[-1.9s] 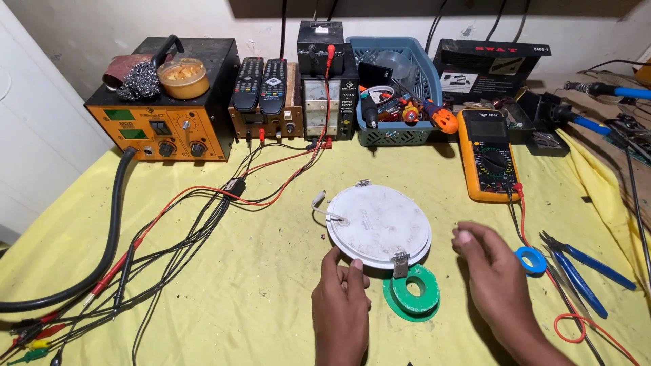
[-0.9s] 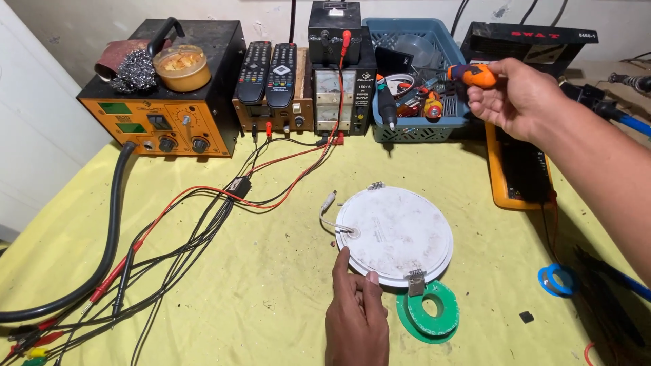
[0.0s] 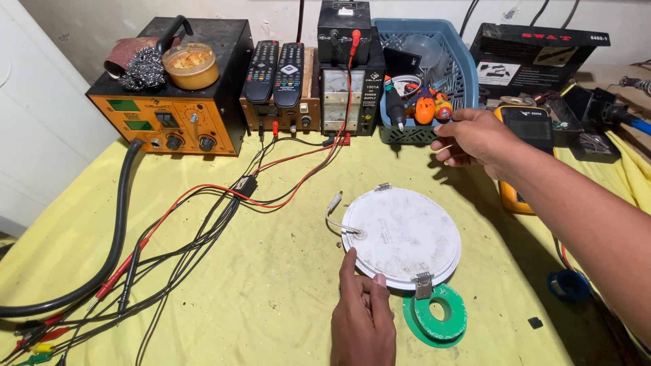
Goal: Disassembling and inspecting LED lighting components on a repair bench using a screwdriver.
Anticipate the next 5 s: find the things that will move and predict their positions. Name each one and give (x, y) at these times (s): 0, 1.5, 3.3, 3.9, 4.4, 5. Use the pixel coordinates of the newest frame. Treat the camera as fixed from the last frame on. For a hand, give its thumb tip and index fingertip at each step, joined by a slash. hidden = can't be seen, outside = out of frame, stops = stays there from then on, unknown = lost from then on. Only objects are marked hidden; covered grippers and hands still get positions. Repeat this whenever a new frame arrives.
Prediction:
slim orange double-ended screwdriver: hidden hidden (481, 92) (521, 201) (561, 283) (526, 249)
left hand: (381, 280)/(353, 251) (377, 283)/(349, 265) (381, 276)/(349, 254) (382, 276)/(350, 246) (396, 276)/(383, 279) (402, 285)/(396, 272)
right hand: (438, 130)/(453, 115) (466, 103)/(452, 125) (500, 89)/(492, 86) (535, 266)/(514, 221) (503, 308)/(503, 288) (460, 276)/(471, 261)

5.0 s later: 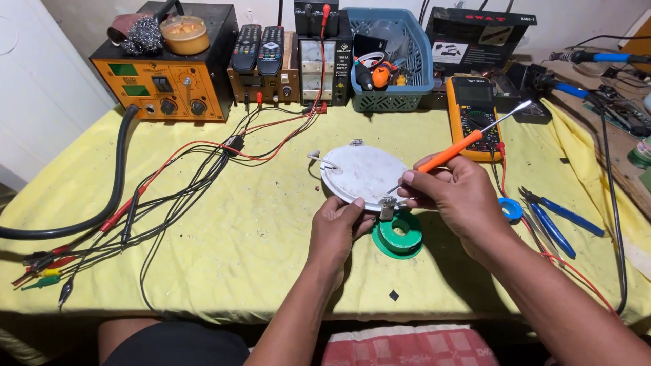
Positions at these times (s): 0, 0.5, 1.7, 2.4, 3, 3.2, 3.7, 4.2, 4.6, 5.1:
round white LED downlight: (366, 176) (367, 179) (370, 180) (368, 181) (371, 174) (374, 166) (376, 156) (371, 157) (378, 161) (369, 163)
slim orange double-ended screwdriver: (451, 151) (445, 197) (428, 234) (442, 198) (427, 198) (429, 196) (416, 199) (412, 201) stops
left hand: (364, 198)/(361, 196) (359, 197)/(362, 198) (360, 196)/(367, 189) (352, 199)/(359, 197) (359, 198)/(360, 189) (360, 199)/(360, 185) (355, 197)/(352, 183) (353, 195)/(348, 183) (356, 197)/(354, 188) (351, 174)/(348, 170)
right hand: (405, 178)/(415, 171) (398, 211)/(400, 199) (431, 237)/(413, 221) (450, 201)/(430, 199) (428, 197)/(417, 201) (431, 195)/(418, 199) (426, 197)/(405, 197) (421, 198)/(397, 199) (418, 203)/(398, 203) (416, 200)/(397, 201)

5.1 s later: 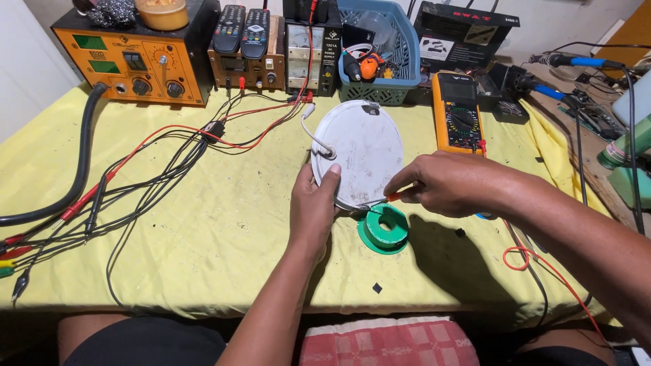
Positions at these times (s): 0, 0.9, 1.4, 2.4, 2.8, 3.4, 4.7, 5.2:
round white LED downlight: (357, 155) (348, 155) (346, 155) (345, 156) (347, 156) (345, 157) (340, 164) (338, 165)
slim orange double-ended screwdriver: (397, 196) (388, 197) (387, 198) (379, 207) (378, 206) (376, 206) (375, 202) (375, 200)
left hand: (340, 164)/(336, 161) (327, 169)/(325, 164) (324, 170)/(322, 166) (322, 169)/(320, 166) (323, 170)/(321, 166) (322, 170)/(321, 167) (316, 172)/(313, 174) (315, 171)/(312, 175)
right hand: (405, 193)/(384, 193) (396, 196)/(382, 197) (396, 199)/(383, 198) (409, 210)/(407, 227) (407, 208)/(401, 221) (402, 209)/(403, 226) (410, 205)/(402, 221) (407, 200)/(394, 218)

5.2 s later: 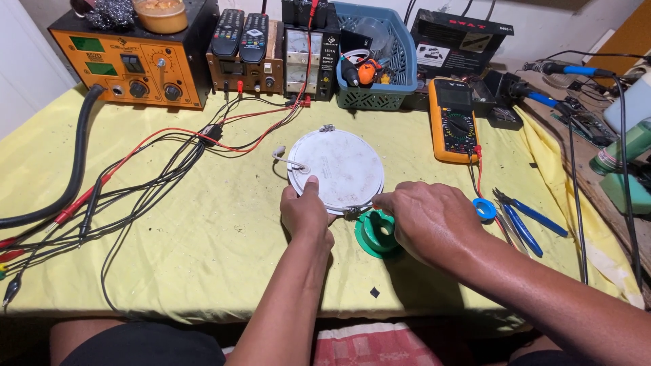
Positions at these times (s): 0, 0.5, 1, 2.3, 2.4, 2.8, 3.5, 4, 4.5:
slim orange double-ended screwdriver: (373, 205) (379, 202) (379, 187) (404, 222) (399, 222) (380, 220) (364, 214) (361, 211) (373, 223)
left hand: (314, 176)/(310, 180) (317, 173)/(312, 176) (320, 174)/(316, 175) (310, 165)/(313, 174) (308, 164)/(307, 173) (303, 166)/(297, 176) (300, 169)/(292, 177) (295, 177)/(300, 174) (295, 163)/(288, 174)
right hand: (405, 206)/(392, 224) (398, 199)/(387, 207) (386, 182)/(374, 186) (407, 227)/(378, 214) (408, 227)/(376, 218) (406, 225)/(376, 219) (401, 242)/(374, 242) (398, 249)/(363, 213) (383, 228)/(363, 208)

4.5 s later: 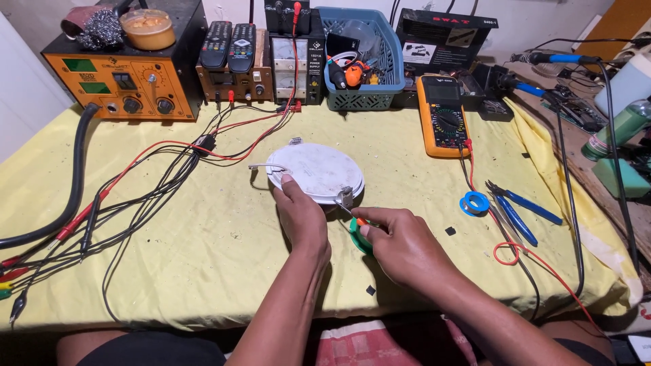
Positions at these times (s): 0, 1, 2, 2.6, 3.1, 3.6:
round white LED downlight: (315, 173) (317, 174) (322, 175) (329, 169) (332, 162) (339, 155)
slim orange double-ended screwdriver: (363, 223) (364, 223) (362, 220) (366, 226) (415, 184) (402, 208)
left hand: (283, 168)/(279, 180) (286, 173)/(286, 183) (292, 180)/(292, 182) (290, 179)/(298, 176) (292, 178)/(301, 169) (308, 178)/(319, 171)
right hand: (372, 226)/(353, 208) (371, 221)/(356, 221) (369, 222)/(360, 237) (373, 227)/(356, 230) (399, 182)/(393, 191) (367, 195)/(377, 200)

